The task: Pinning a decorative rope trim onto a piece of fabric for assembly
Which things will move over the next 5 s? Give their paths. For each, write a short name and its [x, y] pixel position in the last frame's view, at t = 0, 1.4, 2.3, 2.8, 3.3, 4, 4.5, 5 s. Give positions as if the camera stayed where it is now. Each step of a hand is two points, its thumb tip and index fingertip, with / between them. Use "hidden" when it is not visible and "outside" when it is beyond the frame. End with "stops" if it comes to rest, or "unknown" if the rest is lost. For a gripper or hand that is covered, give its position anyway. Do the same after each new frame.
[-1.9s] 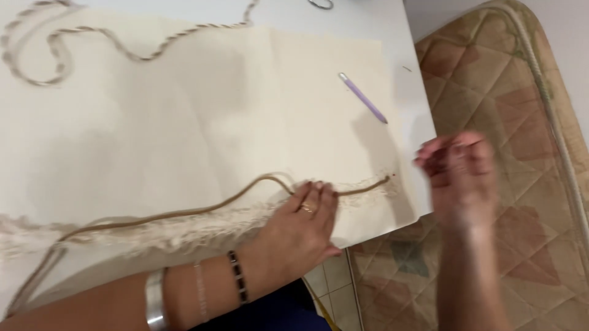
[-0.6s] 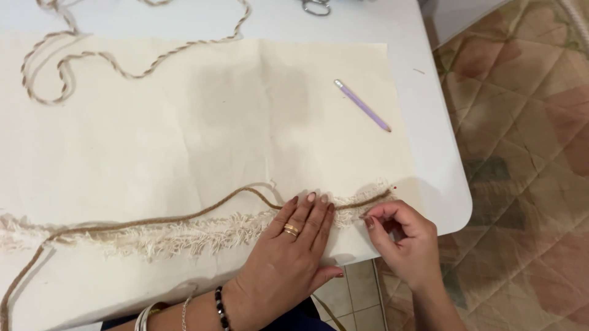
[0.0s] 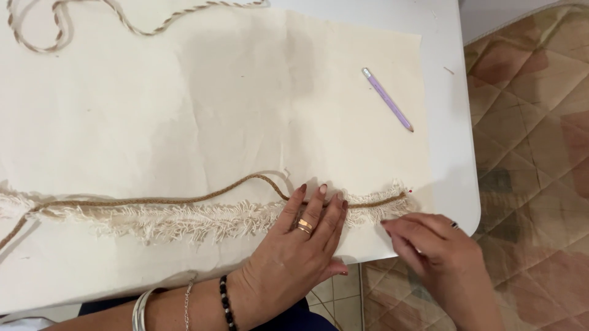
pink-headed pin: [380, 222] [358, 205] [355, 206] [357, 205] [354, 205] [351, 204] [349, 204] [355, 207]
right hand: [393, 234]/[388, 223] [368, 215]/[366, 209] [365, 217]/[360, 205] [368, 215]/[363, 203] [364, 214]/[361, 203] [362, 212]/[357, 203] [360, 211]/[355, 202] [411, 205]/[405, 194]

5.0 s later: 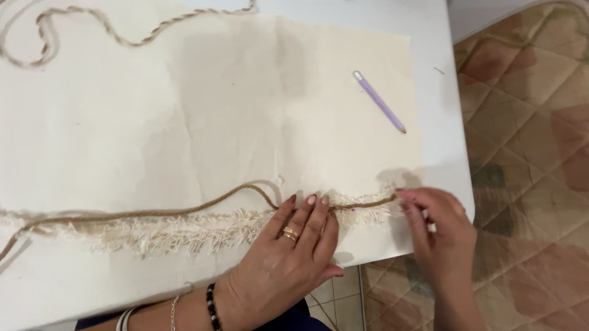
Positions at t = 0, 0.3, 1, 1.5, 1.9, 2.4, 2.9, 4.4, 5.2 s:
brown rope: [206, 205] [207, 206] [210, 209] [211, 212] [210, 211] [203, 208] [186, 215] [182, 222] [187, 221]
left hand: [352, 273]/[335, 215] [350, 276]/[347, 212] [355, 277]/[348, 213] [358, 279]/[349, 215] [356, 280]/[349, 216] [344, 277]/[347, 215] [270, 213]/[280, 199] [227, 230]/[236, 222] [236, 219]/[215, 233]
right hand: [405, 206]/[399, 195] [398, 204]/[398, 192] [403, 206]/[409, 197] [399, 201]/[400, 192] [376, 238]/[395, 192] [354, 254]/[381, 198] [315, 280]/[335, 201] [304, 270]/[321, 199] [304, 267]/[308, 206]

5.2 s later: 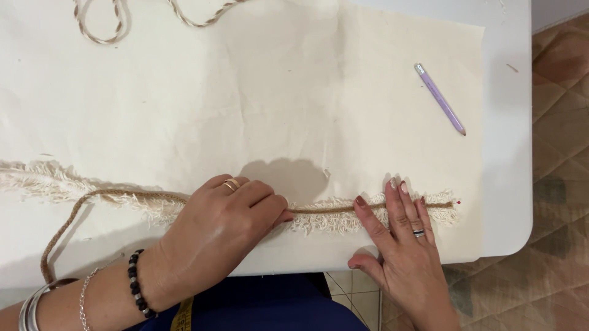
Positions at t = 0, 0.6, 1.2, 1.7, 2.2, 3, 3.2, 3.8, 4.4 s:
brown rope: [244, 204] [241, 206] [239, 216] [239, 209] [241, 210] [234, 208] [232, 209] [227, 212] [239, 219]
left hand: [290, 208]/[268, 218] [276, 213]/[281, 208] [284, 221]/[280, 221] [276, 212]/[282, 221] [273, 214]/[281, 221] [264, 214]/[270, 220] [261, 220]/[266, 219] [254, 223]/[254, 220] [216, 224]/[240, 216]
right hand: [346, 262]/[358, 202] [333, 287]/[358, 207] [328, 297]/[345, 208] [331, 285]/[345, 206] [334, 288]/[346, 206] [306, 290]/[317, 210] [306, 289]/[318, 209] [297, 294]/[306, 212] [294, 286]/[303, 215]

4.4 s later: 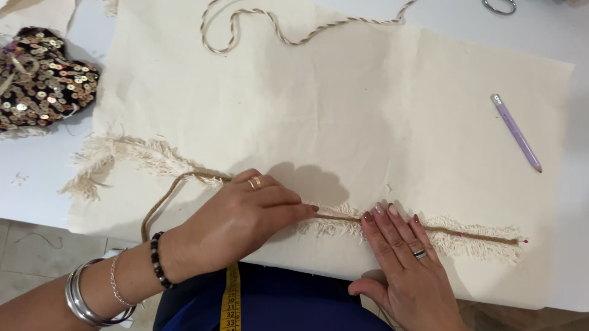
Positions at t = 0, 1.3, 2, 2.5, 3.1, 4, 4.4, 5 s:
brown rope: [308, 212] [300, 210] [310, 206] [307, 205] [304, 202] [312, 206] [314, 201] [313, 200]
left hand: [289, 213]/[311, 209] [285, 214]/[287, 214] [302, 240]/[310, 236] [352, 288]/[348, 241] [336, 251]/[343, 228] [347, 214]/[341, 217] [343, 219]/[332, 221] [335, 216]/[331, 217]
right hand: [344, 287]/[364, 220] [344, 288]/[356, 225] [343, 285]/[356, 224] [348, 291]/[377, 218] [350, 294]/[372, 224] [350, 295]/[371, 223] [350, 293]/[373, 222] [348, 289]/[367, 221]

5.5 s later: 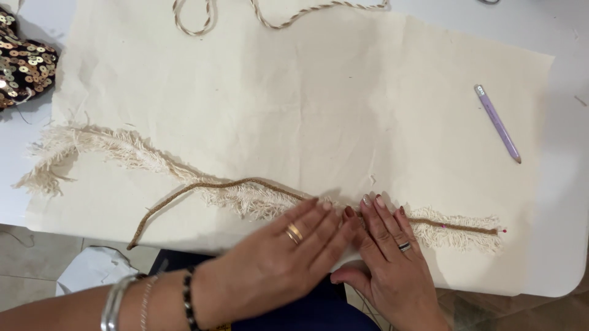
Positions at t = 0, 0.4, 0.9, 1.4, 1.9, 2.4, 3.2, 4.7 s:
brown rope: [293, 194] [283, 194] [277, 189] [279, 188] [287, 193] [281, 191] [278, 189] hidden
left hand: [329, 254]/[350, 226] [334, 263]/[343, 231] [355, 281]/[346, 215] [364, 280]/[358, 213] stops
right hand: [329, 278]/[351, 216] [333, 285]/[355, 214] [395, 290]/[402, 229] [374, 290]/[390, 225] [378, 278]/[409, 218] [406, 288]/[429, 224] [364, 290]/[388, 219] [24, 40]/[9, 25]

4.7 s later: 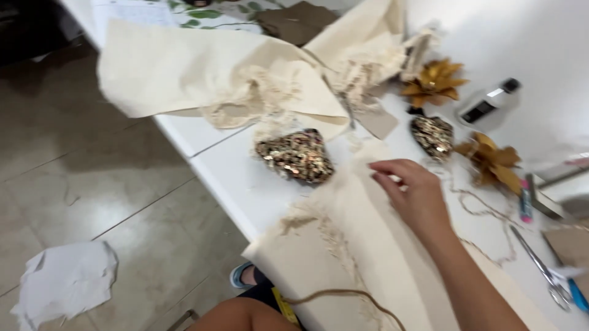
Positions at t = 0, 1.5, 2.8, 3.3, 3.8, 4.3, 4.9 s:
right hand: [375, 177]/[372, 168] [375, 156]/[376, 157] outside outside outside stops

